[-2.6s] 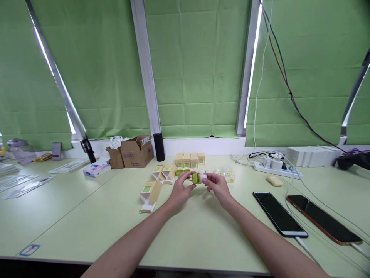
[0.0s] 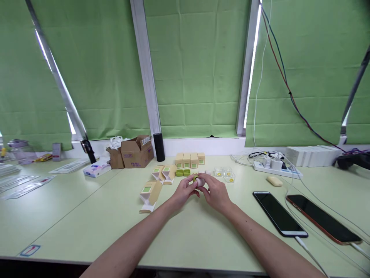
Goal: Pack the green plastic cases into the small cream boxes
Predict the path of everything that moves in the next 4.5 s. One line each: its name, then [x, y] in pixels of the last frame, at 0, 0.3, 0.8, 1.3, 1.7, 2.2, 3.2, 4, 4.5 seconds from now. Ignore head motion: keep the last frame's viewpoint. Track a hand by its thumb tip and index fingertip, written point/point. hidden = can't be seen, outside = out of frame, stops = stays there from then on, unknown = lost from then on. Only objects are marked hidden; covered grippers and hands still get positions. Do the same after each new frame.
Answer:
left hand: [200, 182]/[204, 178] [200, 181]/[202, 173] [199, 180]/[201, 174] [199, 179]/[197, 175] [199, 178]/[196, 175] [200, 180]/[198, 175] [200, 181]/[198, 177] [201, 181]/[198, 176] [198, 180]/[196, 172]

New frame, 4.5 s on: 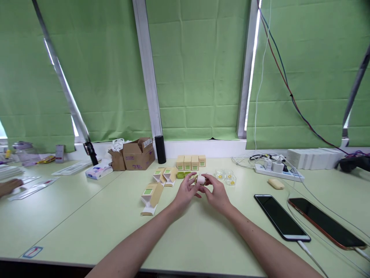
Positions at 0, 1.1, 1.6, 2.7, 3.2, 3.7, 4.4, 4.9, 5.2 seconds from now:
green plastic case lid: [196, 180] [201, 183] [195, 179] [189, 175] [189, 176] [188, 176] [189, 176] [192, 179] [194, 179]
clear plastic case base: [231, 181] [231, 181] [231, 181] [216, 180] [201, 191] [204, 193] [201, 183] stops
left hand: [200, 182]/[197, 175] [197, 187]/[202, 175] [196, 184]/[194, 174] [192, 179]/[189, 172] [192, 178]/[190, 174] [191, 178]/[190, 175] [192, 177]/[191, 176] [196, 181]/[193, 176] [197, 183]/[194, 177]
right hand: [203, 186]/[201, 177] [207, 177]/[202, 184] [210, 177]/[208, 180] [219, 180]/[219, 181] [203, 194]/[202, 192] [207, 199]/[205, 188] [204, 185]/[202, 176] [201, 187]/[202, 181] [201, 187]/[202, 181]

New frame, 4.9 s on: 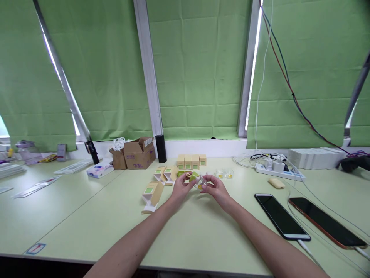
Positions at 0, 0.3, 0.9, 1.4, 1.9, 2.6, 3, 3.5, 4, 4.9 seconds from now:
green plastic case lid: [193, 178] [194, 178] [195, 180] [196, 181] [199, 180] [201, 178] [202, 176] [204, 177] [201, 179] [199, 181]
left hand: [197, 180]/[194, 175] [198, 182]/[194, 176] [199, 186]/[195, 178] [200, 188]/[196, 179] [201, 186]/[196, 175] [200, 184]/[198, 177] [197, 180]/[196, 174] [197, 180]/[196, 176] [201, 187]/[197, 173] [198, 188]/[197, 176]
right hand: [202, 186]/[202, 180] [202, 186]/[203, 180] [201, 188]/[202, 181] [198, 193]/[200, 182] [201, 187]/[203, 177] [202, 183]/[203, 176] [208, 178]/[206, 175] [210, 177]/[208, 171] [203, 186]/[208, 171] [205, 187]/[207, 173]

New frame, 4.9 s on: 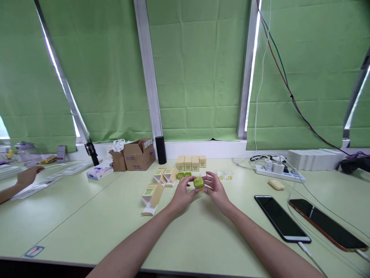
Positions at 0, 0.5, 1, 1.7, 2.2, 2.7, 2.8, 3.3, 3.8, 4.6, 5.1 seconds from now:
clear plastic case base: [199, 187] [199, 193] stops
small cream box: [153, 197] [153, 197] [153, 197] [153, 197] [154, 202] [155, 193] [157, 190] [197, 167] [207, 171] [207, 177] [205, 183]
left hand: [198, 190]/[196, 178] [197, 194]/[196, 183] [197, 195]/[196, 184] [184, 182]/[184, 171] [160, 188]/[154, 179] [156, 195]/[157, 182] [158, 191]/[158, 180] [196, 176]/[195, 165] [202, 183]/[197, 167] [199, 185]/[198, 172] [192, 182]/[200, 180]
right hand: [204, 189]/[207, 174] [210, 187]/[210, 176] [211, 188]/[210, 177] [211, 188]/[210, 179] [211, 188]/[210, 180] [211, 187]/[210, 179] [211, 186]/[210, 179] [205, 180]/[205, 175] [209, 176]/[208, 170] [210, 185]/[208, 169] unknown

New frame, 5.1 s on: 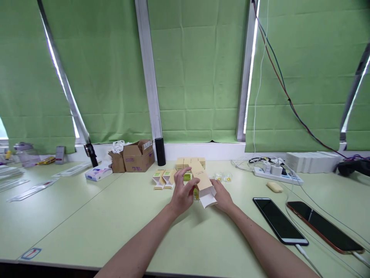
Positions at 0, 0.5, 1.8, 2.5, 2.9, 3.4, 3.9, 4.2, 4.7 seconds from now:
small cream box: [203, 185] [200, 183] [197, 173] [200, 174] [201, 176] stops
left hand: [191, 184]/[198, 182] [195, 186]/[195, 177] [193, 175]/[188, 171] [194, 176]/[191, 175] [197, 183]/[193, 172] [200, 185]/[199, 175] stops

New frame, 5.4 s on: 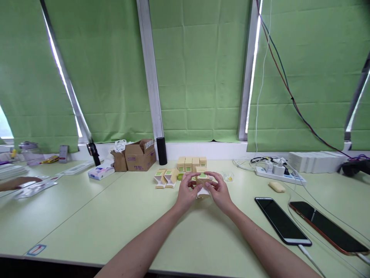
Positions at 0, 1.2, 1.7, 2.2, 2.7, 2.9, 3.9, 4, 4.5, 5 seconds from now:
small cream box: [202, 178] [202, 178] [200, 177] [200, 177] [200, 177] [200, 177] [200, 176] [200, 176] [200, 176] [201, 168]

